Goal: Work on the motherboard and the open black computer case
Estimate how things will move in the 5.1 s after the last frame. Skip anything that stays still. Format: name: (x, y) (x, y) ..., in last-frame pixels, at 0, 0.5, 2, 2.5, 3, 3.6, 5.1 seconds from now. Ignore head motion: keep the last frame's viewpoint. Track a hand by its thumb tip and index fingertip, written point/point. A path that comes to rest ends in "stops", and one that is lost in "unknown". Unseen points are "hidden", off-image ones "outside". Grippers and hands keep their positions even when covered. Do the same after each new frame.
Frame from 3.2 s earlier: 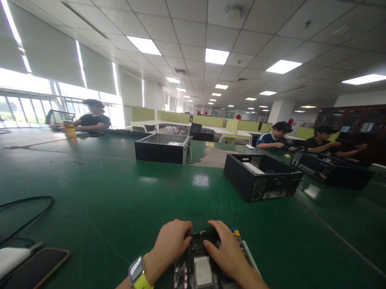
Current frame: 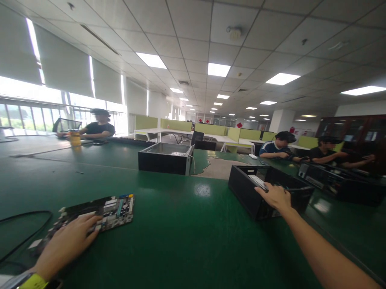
open black computer case with teal fan: (269, 191) (278, 229) (225, 256) stops
left hand: (100, 227)/(106, 219) (233, 219)/(238, 214) (221, 265)/(219, 254) (210, 267)/(211, 255) (215, 272)/(210, 261) (213, 273)/(211, 260) unknown
right hand: (257, 187)/(265, 185) (251, 220)/(252, 221) unknown

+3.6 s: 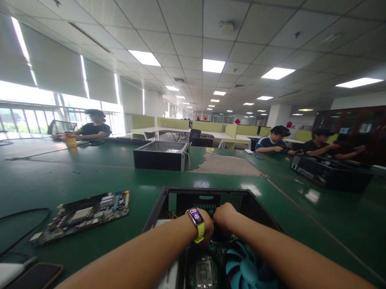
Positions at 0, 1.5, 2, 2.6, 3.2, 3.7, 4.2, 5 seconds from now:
loose motherboard: (87, 214) (87, 214) (98, 215) (108, 216) (182, 252) (201, 279) (204, 275) (205, 273)
open black computer case with teal fan: (212, 242) (212, 242) (221, 241) (255, 190) (263, 181) stops

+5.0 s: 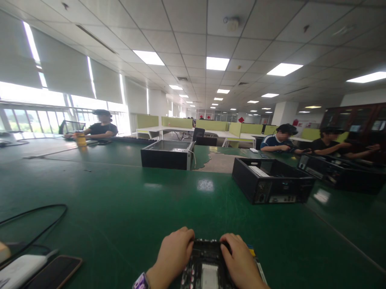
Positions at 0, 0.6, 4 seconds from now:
loose motherboard: (216, 270) (216, 268) (110, 207)
left hand: (190, 242)/(193, 245) (192, 245)/(194, 246) (113, 216)/(114, 209)
right hand: (225, 246)/(219, 246) (224, 247)/(219, 246) (253, 176)/(263, 174)

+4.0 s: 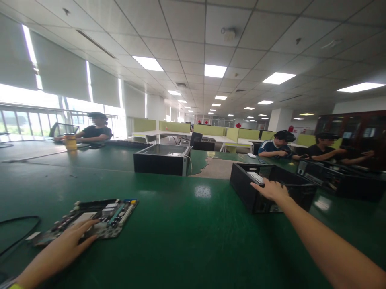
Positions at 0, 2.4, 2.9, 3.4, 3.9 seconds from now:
loose motherboard: (92, 219) (85, 224) stops
open black computer case with teal fan: (271, 188) (216, 261) stops
left hand: (95, 230)/(97, 221) (212, 281)/(209, 268) (204, 285)/(206, 267) (208, 286)/(205, 268) outside/(212, 259)
right hand: (253, 183)/(263, 180) (230, 264)/(221, 248) (232, 264)/(223, 247) (231, 264)/(221, 247) (232, 262)/(224, 245)

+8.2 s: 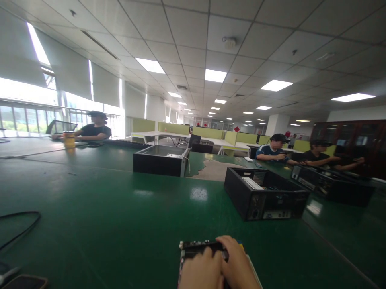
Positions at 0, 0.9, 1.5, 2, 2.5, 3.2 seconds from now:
loose motherboard: (214, 267) (211, 276) (211, 278) (210, 274) (197, 259) (85, 211)
right hand: (221, 254)/(215, 240) (222, 261)/(218, 240) (222, 259)/(219, 240) (227, 243)/(224, 234) (243, 189)/(253, 179) (247, 191)/(257, 186)

